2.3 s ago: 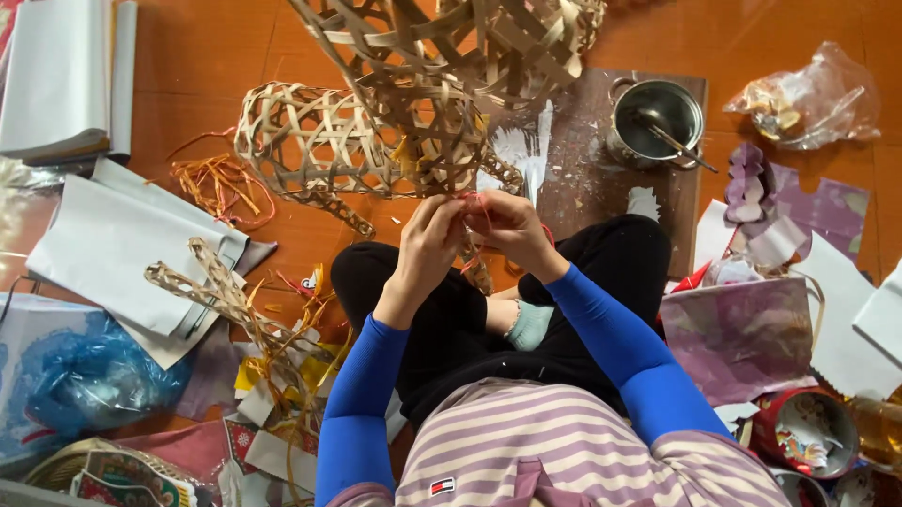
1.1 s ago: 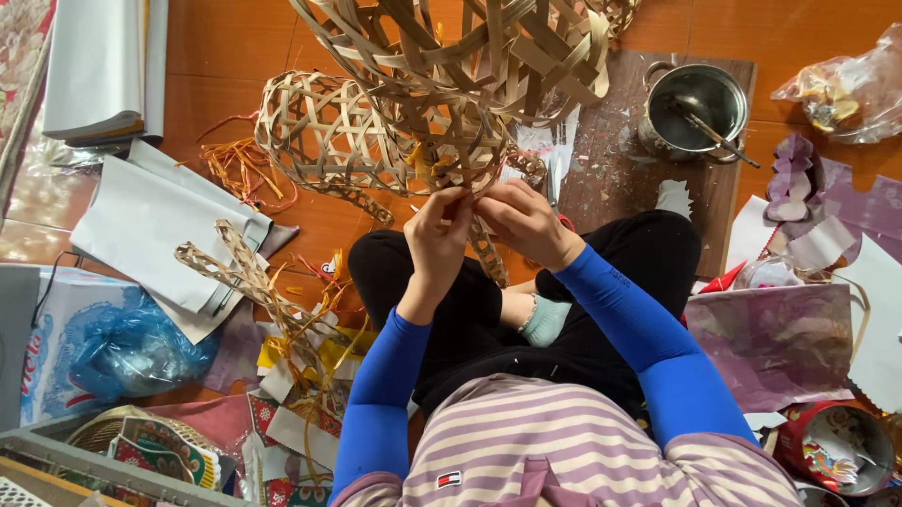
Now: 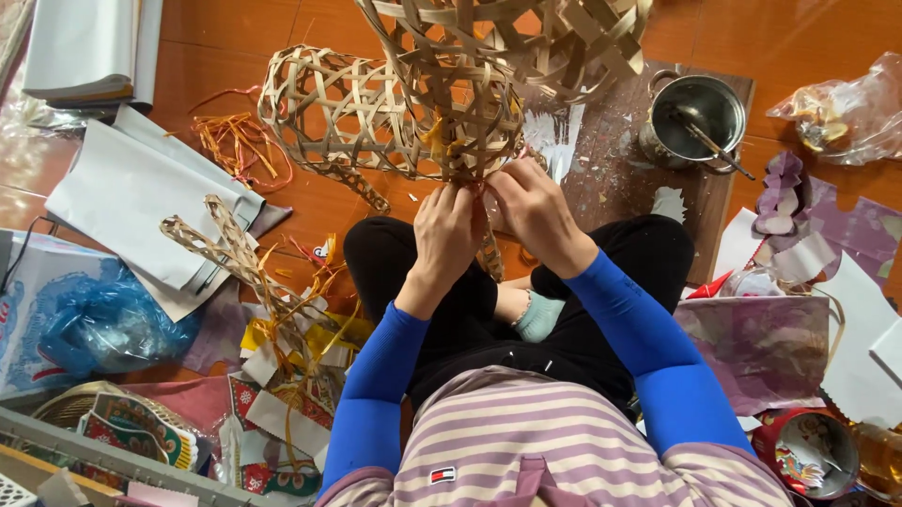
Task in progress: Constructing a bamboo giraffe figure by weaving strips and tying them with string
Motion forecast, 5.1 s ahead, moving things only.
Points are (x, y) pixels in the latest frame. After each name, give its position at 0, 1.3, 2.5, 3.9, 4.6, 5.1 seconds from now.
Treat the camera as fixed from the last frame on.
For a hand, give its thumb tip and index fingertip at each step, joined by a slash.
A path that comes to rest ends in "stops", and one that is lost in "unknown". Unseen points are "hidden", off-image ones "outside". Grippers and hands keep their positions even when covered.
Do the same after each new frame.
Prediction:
woven bamboo giraffe figure: (444, 99) (444, 95) (456, 97) (557, 59) (577, 42) outside
red-handled scissors: hidden (544, 212) (509, 246) (672, 357) stops
short piece of red string: (478, 189) (498, 196) (470, 246) (478, 239) stops
left hand: (479, 200)/(470, 203) (479, 209)/(474, 218) (459, 255)/(463, 263) (489, 191)/(481, 155) (496, 169)/(488, 156) (492, 171)/(481, 159)
right hand: (494, 181)/(488, 180) (537, 221)/(552, 202) (531, 273)/(507, 265) (574, 193)/(598, 149) (584, 176)/(598, 146) outside

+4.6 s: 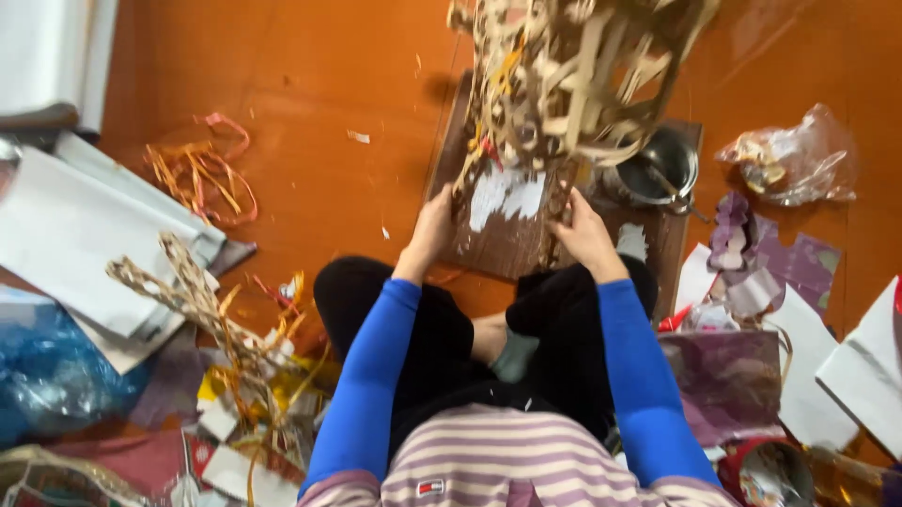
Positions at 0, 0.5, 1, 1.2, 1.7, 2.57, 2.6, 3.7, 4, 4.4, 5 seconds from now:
woven bamboo giraffe figure: (543, 92) (560, 53) (537, 102) (529, 124) (531, 170) (515, 152) (513, 149) (360, 244) (367, 237) (348, 243) (348, 240)
short piece of red string: (445, 277) (445, 277) (445, 277) (445, 277) (445, 277) (445, 277) (445, 277) (445, 277) (445, 277) (445, 277) (472, 252)
left hand: (466, 208)/(458, 195) (461, 210)/(451, 199) (455, 222)/(440, 184) (424, 259)/(417, 247) (445, 261)/(430, 225) (439, 259)/(430, 229) (437, 262)/(427, 231) (424, 288)/(421, 281) (438, 283)/(430, 279) (423, 290)/(422, 282) (428, 291)/(425, 281)
right hand: (552, 219)/(565, 190) (708, 18)/outside unknown

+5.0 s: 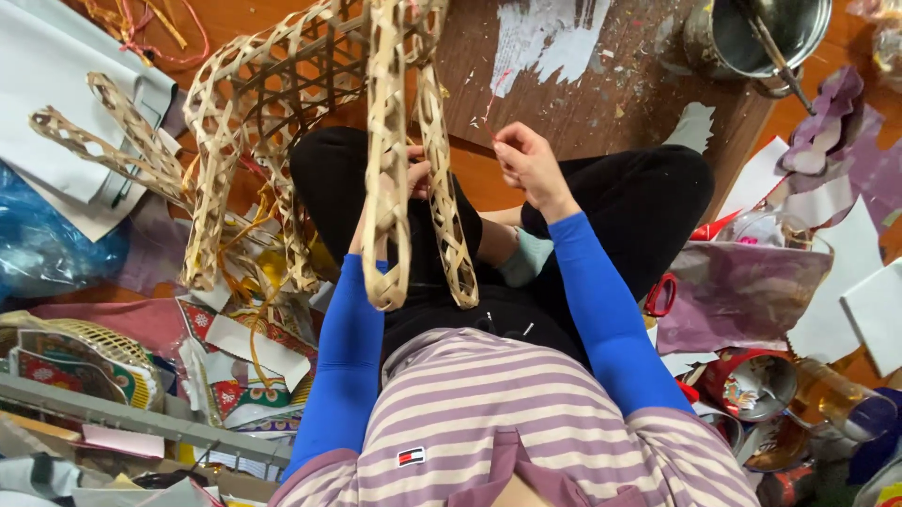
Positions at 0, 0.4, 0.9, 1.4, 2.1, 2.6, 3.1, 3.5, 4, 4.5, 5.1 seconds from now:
woven bamboo giraffe figure: (324, 92) (332, 105) (329, 106) (332, 103) (321, 95) (329, 92) (334, 81) (317, 94) (304, 109) (302, 91) (341, 81)
short piece of red string: (490, 120) (475, 148) (460, 161) (454, 150) (427, 130) hidden hidden hidden hidden hidden (395, 181)
left hand: (430, 165)/(427, 151) (428, 153)/(431, 155) (414, 149)/(422, 165) (420, 157)/(426, 164) (406, 126)/(409, 110) (433, 134)/(439, 123) (445, 117)/(447, 105) (439, 194)/(414, 136) (402, 177)/(399, 170) (415, 168)/(410, 171) (398, 170)/(397, 173)
right hand: (494, 146)/(495, 139) (498, 151)/(502, 150) (486, 151)/(482, 150) (474, 138)/(473, 140) (458, 104)/(457, 112) (480, 103)/(467, 106) (436, 117)/(461, 118) (449, 138)/(455, 141) (420, 178)/(422, 174) (396, 177)/(389, 173) (407, 162)/(413, 171)

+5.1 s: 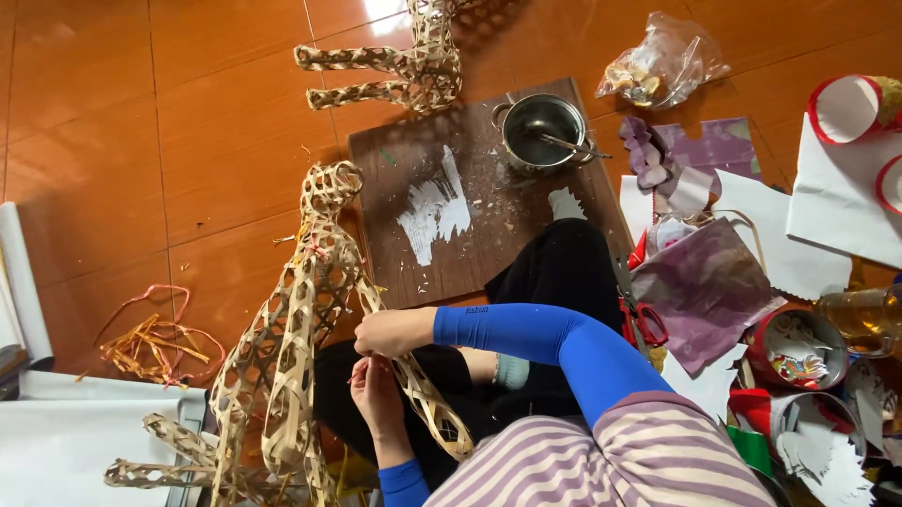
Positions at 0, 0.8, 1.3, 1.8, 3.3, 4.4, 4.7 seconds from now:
short piece of red string: (364, 366) (378, 357) (368, 360) (375, 358) (380, 352) stops
left hand: (370, 359)/(370, 361) (379, 353)/(373, 358) (370, 357)/(370, 361) (372, 366)/(373, 375) (391, 349)/(384, 351) (371, 351)/(368, 347) (388, 335)/(375, 346)
right hand: (372, 349)/(380, 353) (383, 350)/(370, 347) (371, 356)/(370, 353) (378, 340)/(380, 333) (376, 347)/(369, 351) (382, 340)/(382, 348) (385, 343)/(384, 348)

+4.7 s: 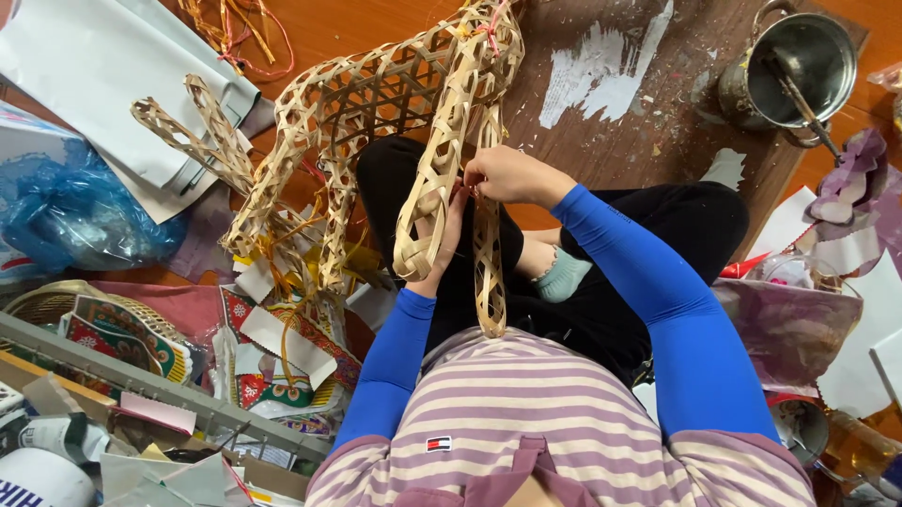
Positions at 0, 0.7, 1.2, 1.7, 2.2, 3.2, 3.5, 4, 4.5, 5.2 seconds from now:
woven bamboo giraffe figure: (402, 106) (349, 135) (308, 165) (308, 176) (266, 214) (308, 164) (316, 157) (363, 129) outside outside
short piece of red string: (467, 186) hidden hidden hidden hidden hidden hidden hidden (628, 65) hidden
left hand: (479, 178)/(455, 177) (460, 182)/(459, 178) (477, 183)/(464, 164) (484, 180)/(470, 170) (467, 190)/(448, 174) (478, 184)/(472, 181) (456, 189)/(466, 188) (478, 97)/(476, 70) (495, 138)/(507, 53) (538, 99)/(545, 50)
right hand: (474, 184)/(469, 187) (466, 180)/(465, 177) (464, 188)/(474, 184) (471, 191)/(489, 192) (457, 181)/(464, 178) (463, 178)/(460, 158) (477, 158)/(472, 132) (492, 160)/(482, 152) (606, 86)/(664, 18) (633, 104)/(660, 92)

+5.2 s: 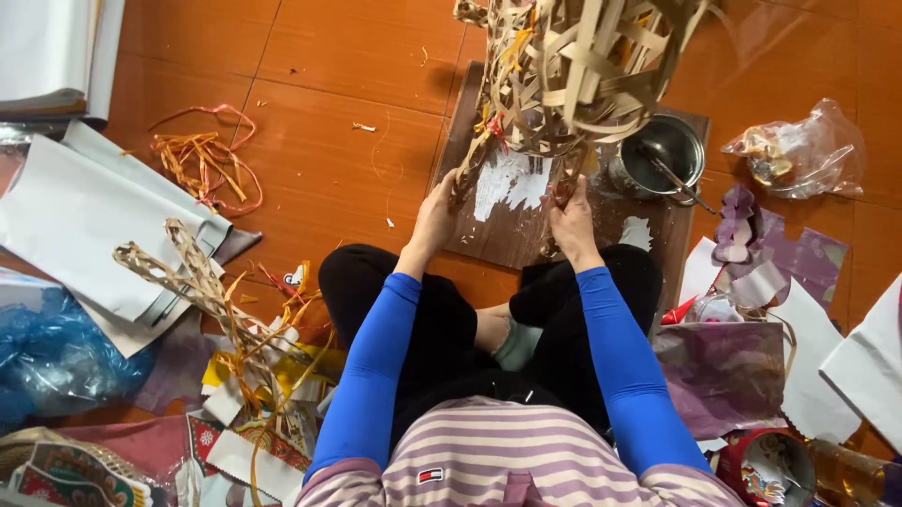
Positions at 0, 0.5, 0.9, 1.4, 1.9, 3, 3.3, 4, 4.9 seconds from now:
woven bamboo giraffe figure: (550, 85) (560, 139) stops
red-handled scissors: (649, 372) (649, 372) (649, 372) (649, 372) (647, 386) (648, 394) (627, 356) (537, 296) (502, 317)
left hand: (467, 201)/(463, 166) (434, 245)/(430, 229) (450, 264)/(447, 261) (450, 264)/(447, 260) (535, 295)/(552, 264) (554, 289)/(546, 283) (498, 271)/(503, 278) (466, 281)/(475, 282) (396, 267)/(388, 255)
right hand: (540, 196)/(557, 184) (560, 241)/(570, 227) (528, 264)/(525, 261) (525, 269)/(524, 263) (628, 401)/(652, 382) (627, 393)/(655, 384) (617, 353)/(611, 347) (526, 281)/(521, 299) (544, 155)/(595, 77)

